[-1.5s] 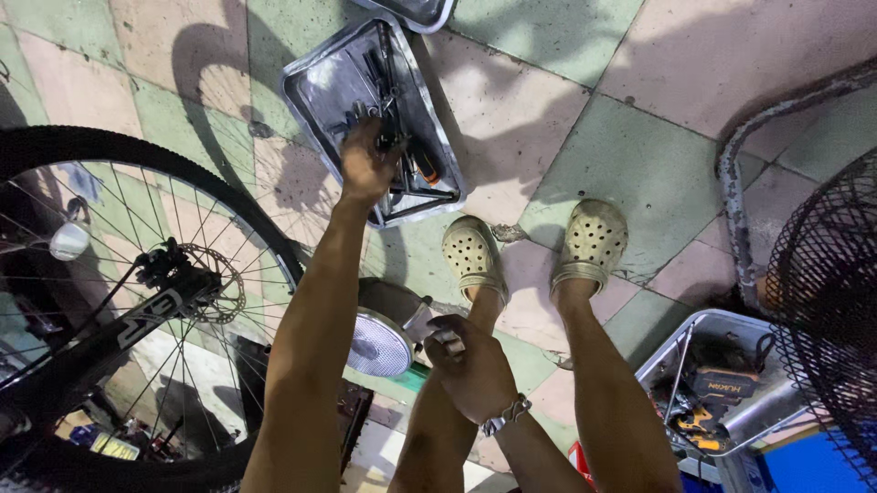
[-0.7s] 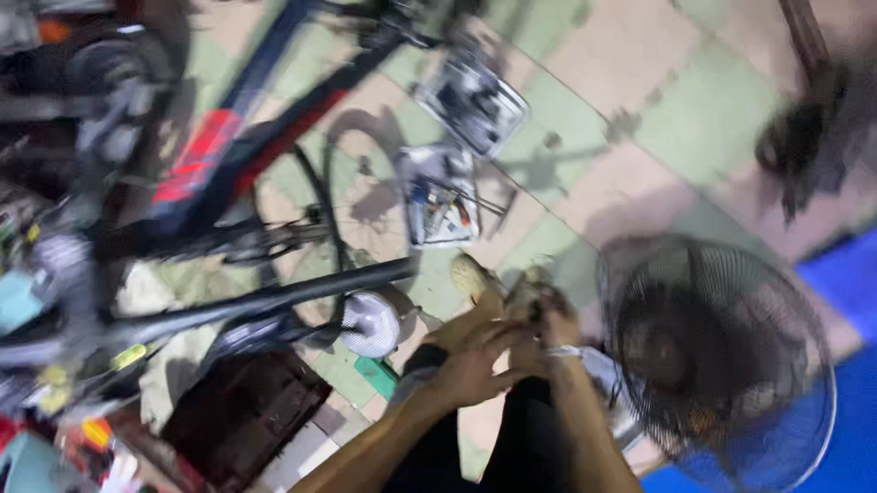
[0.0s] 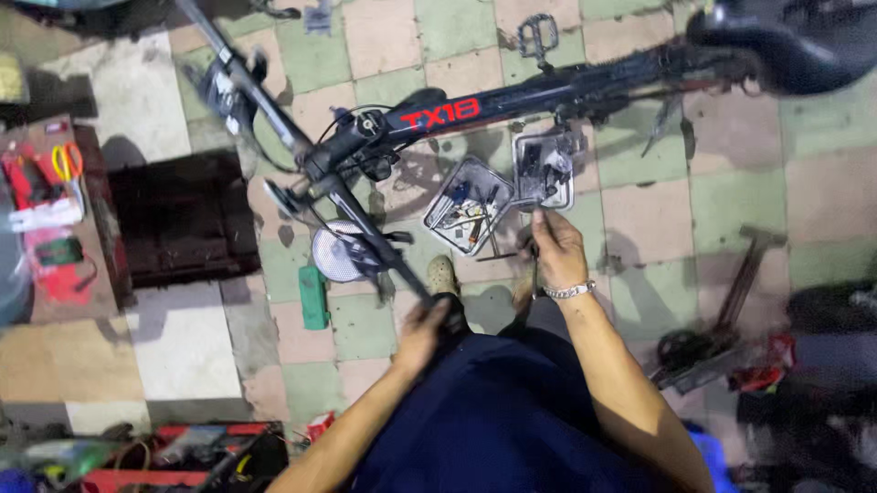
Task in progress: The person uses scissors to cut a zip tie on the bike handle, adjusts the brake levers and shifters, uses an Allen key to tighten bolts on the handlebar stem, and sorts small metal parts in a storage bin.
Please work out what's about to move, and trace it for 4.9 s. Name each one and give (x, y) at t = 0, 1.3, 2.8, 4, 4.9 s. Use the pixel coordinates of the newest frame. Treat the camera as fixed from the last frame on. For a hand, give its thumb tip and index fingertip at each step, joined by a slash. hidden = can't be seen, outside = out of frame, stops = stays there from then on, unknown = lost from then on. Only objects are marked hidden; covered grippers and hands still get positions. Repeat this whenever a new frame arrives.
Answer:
black TX18 mountain bike: (438, 115) (614, 109) stops
hex key set in blue holder: (459, 196) (459, 196) (468, 205) (487, 233) (478, 250)
long silver Allen key: hidden (563, 242) (509, 254) (496, 218) (503, 233)
left hand: (443, 305)/(443, 309) (382, 223)/(360, 209) (471, 231)/(465, 230) unknown
right hand: (538, 217)/(530, 217) (544, 214)/(540, 218) (505, 234)/(504, 238) (496, 236)/(497, 228) (490, 252)/(481, 244)

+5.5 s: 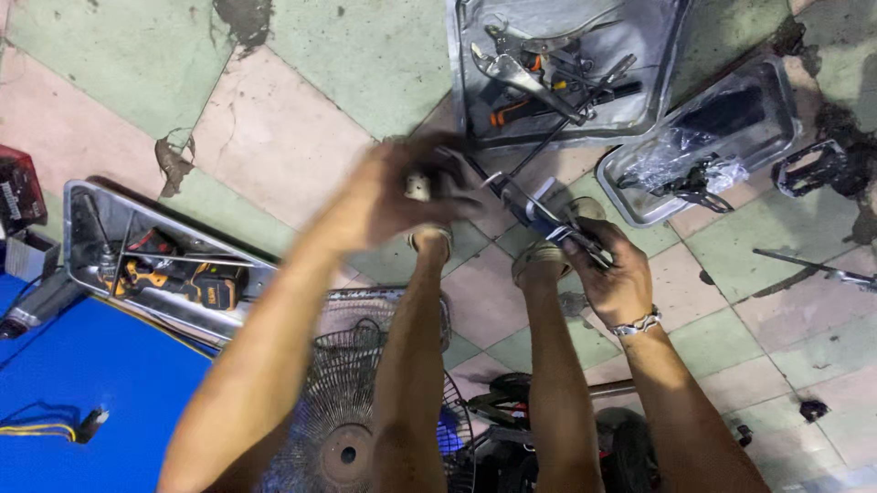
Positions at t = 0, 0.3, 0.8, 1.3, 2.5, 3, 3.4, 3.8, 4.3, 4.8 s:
hex key set in blue holder: (532, 212) (538, 251) (588, 331) (560, 304) (517, 340) (575, 154) (614, 93) stops
long silver Allen key: (586, 246) (576, 260) hidden hidden hidden hidden (516, 244) (677, 381) outside hidden
silver L-shaped Allen key: hidden (419, 173) (495, 269) (466, 307) (296, 303) (422, 292) (456, 322) (401, 489) outside hidden
left hand: (458, 203)/(460, 154) (437, 168)/(436, 154) (527, 281)/(526, 253) (454, 273)/(443, 254) (339, 168)/(322, 165) (524, 280)/(513, 248) (484, 317)/(463, 310) outside/(413, 468) unknown
right hand: (562, 243)/(574, 220) (559, 265)/(566, 241) (612, 297)/(559, 268) (605, 272)/(525, 268) (577, 281)/(517, 279) (579, 189)/(554, 186) (555, 233)/(557, 227) (686, 362)/(667, 341) outside unknown

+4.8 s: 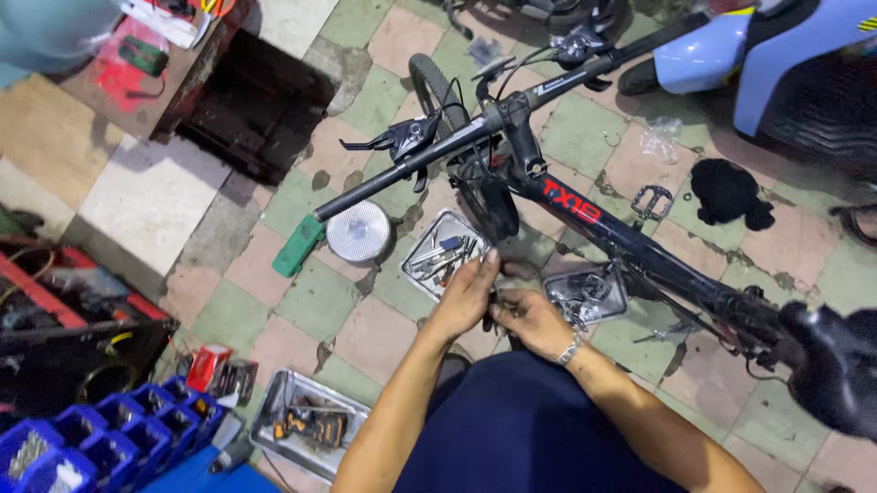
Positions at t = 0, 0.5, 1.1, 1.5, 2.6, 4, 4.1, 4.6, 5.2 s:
black TX18 mountain bike: (573, 205) (573, 205) (573, 205) (573, 205) (565, 199) (557, 195) (563, 198) (572, 204) (577, 214)
long silver Allen key: (504, 304) (563, 237) (569, 169) (556, 176) (550, 195) (543, 172) (540, 171) (557, 141) (576, 190)
silver L-shaped Allen key: (486, 267) (527, 215) (530, 212) (470, 199) (482, 112) (489, 122) (491, 111) (498, 107) (499, 185)
left hand: (497, 255)/(515, 269) (548, 210)/(538, 206) (550, 220)/(542, 211) (487, 184)/(480, 174) (485, 138)/(473, 110) (480, 136)/(473, 97) (488, 132)/(481, 95) (496, 124)/(489, 87) (502, 186)/(498, 182)
right hand: (492, 310)/(491, 312) (559, 244)/(547, 245) (580, 171)/(580, 157) (556, 174)/(562, 167) (541, 175)/(549, 185) (551, 190)/(548, 176) (552, 182)/(558, 171) (552, 142)/(559, 136) (559, 185)/(562, 175)

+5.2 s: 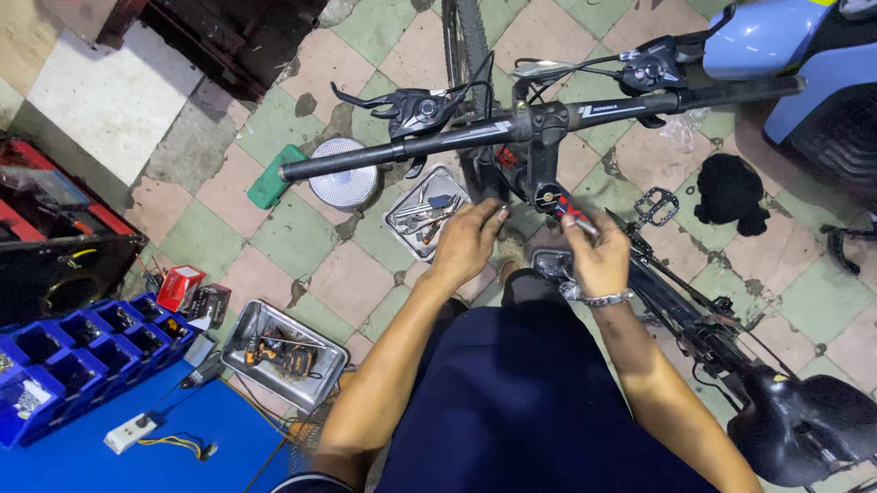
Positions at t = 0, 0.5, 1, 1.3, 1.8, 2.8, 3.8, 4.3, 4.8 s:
long silver Allen key: (581, 225) (575, 201) stops
silver L-shaped Allen key: (499, 208) (519, 203) (522, 202) (525, 202) (523, 202) (522, 202) (507, 264) (522, 203) (521, 201)
left hand: (502, 212)/(499, 202) (509, 213)/(509, 196) (506, 213)/(514, 196) (496, 220)/(518, 195) (516, 214)/(521, 199) (522, 206)/(521, 205) (505, 216)/(516, 211) (507, 212)/(511, 199) (501, 224)/(519, 198)
right hand: (565, 217)/(570, 201) (552, 197)/(562, 180) (552, 198)/(559, 181) (552, 199)/(558, 184) (553, 201)/(557, 187) (554, 201)/(557, 190) (555, 200)/(558, 184) (555, 199)/(556, 184) (556, 203)/(558, 191)

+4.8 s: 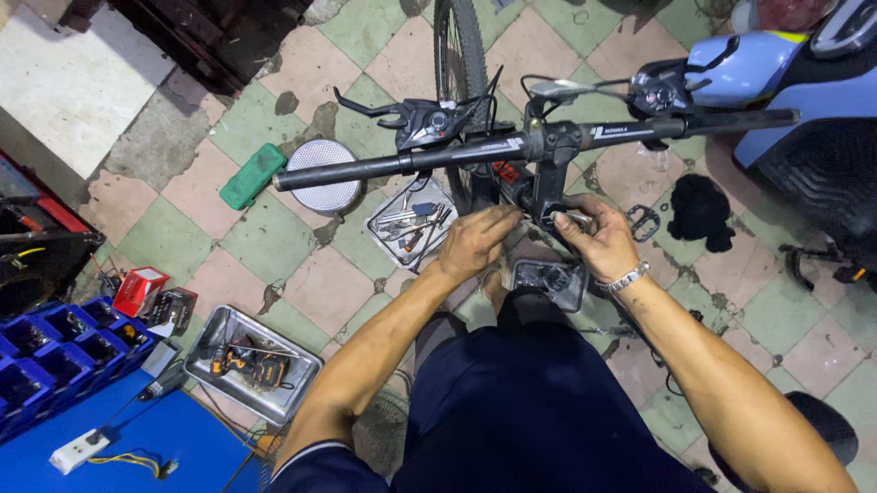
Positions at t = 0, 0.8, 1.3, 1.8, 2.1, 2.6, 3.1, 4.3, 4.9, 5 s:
long silver Allen key: (577, 218) (579, 218) (579, 218) (576, 219) (576, 220) (574, 215) (577, 215) (531, 284) (568, 240) (561, 241)
silver L-shaped Allen key: (521, 219) (509, 246) (484, 220) (500, 231) (482, 222) (489, 226) (481, 226) (499, 272) (520, 237) (524, 237)
left hand: (499, 241)/(519, 216) (504, 218)/(506, 229) (435, 215)/(447, 221) (467, 230)/(469, 212) (439, 222)/(436, 209) (451, 234)/(451, 221) (430, 235)/(446, 225) (500, 253)/(502, 276) (536, 221)/(518, 215) (538, 221)/(523, 223)
right hand: (556, 222)/(557, 210) (556, 219)/(554, 204) (558, 218)/(555, 205) (557, 219)/(554, 204) (558, 217)/(555, 203) (558, 219)/(555, 203) (557, 217)/(556, 201) (531, 297)/(528, 263) (567, 233)/(557, 234) (564, 233)/(555, 236)

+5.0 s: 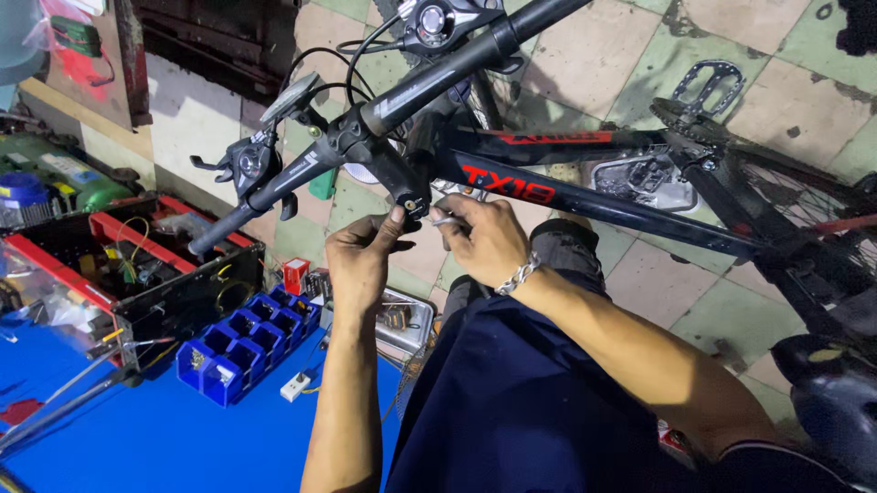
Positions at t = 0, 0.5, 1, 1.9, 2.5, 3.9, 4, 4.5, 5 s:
black TX18 mountain bike: (510, 185) (510, 185) (510, 185) (531, 175) (513, 133) (512, 96) (512, 96) (508, 95) (514, 88)
long silver Allen key: (445, 219) (485, 263) (436, 225) hidden hidden hidden hidden hidden hidden
silver L-shaped Allen key: (397, 230) (445, 231) (346, 280) (278, 250) (309, 263) (288, 220) (289, 225) (263, 231) (301, 98)
left hand: (399, 212)/(404, 209) (439, 251)/(441, 238) (354, 280)/(344, 267) (289, 249)/(261, 241) (324, 266)/(298, 260) (302, 220)/(274, 208) (302, 222)/(275, 212) (286, 220)/(239, 206) (315, 111)/(259, 80)
right hand: (439, 212)/(441, 213) (473, 214)/(475, 218) (417, 233)/(427, 224) (497, 45)/(513, 55) (407, 2)/(424, 7) outside stops

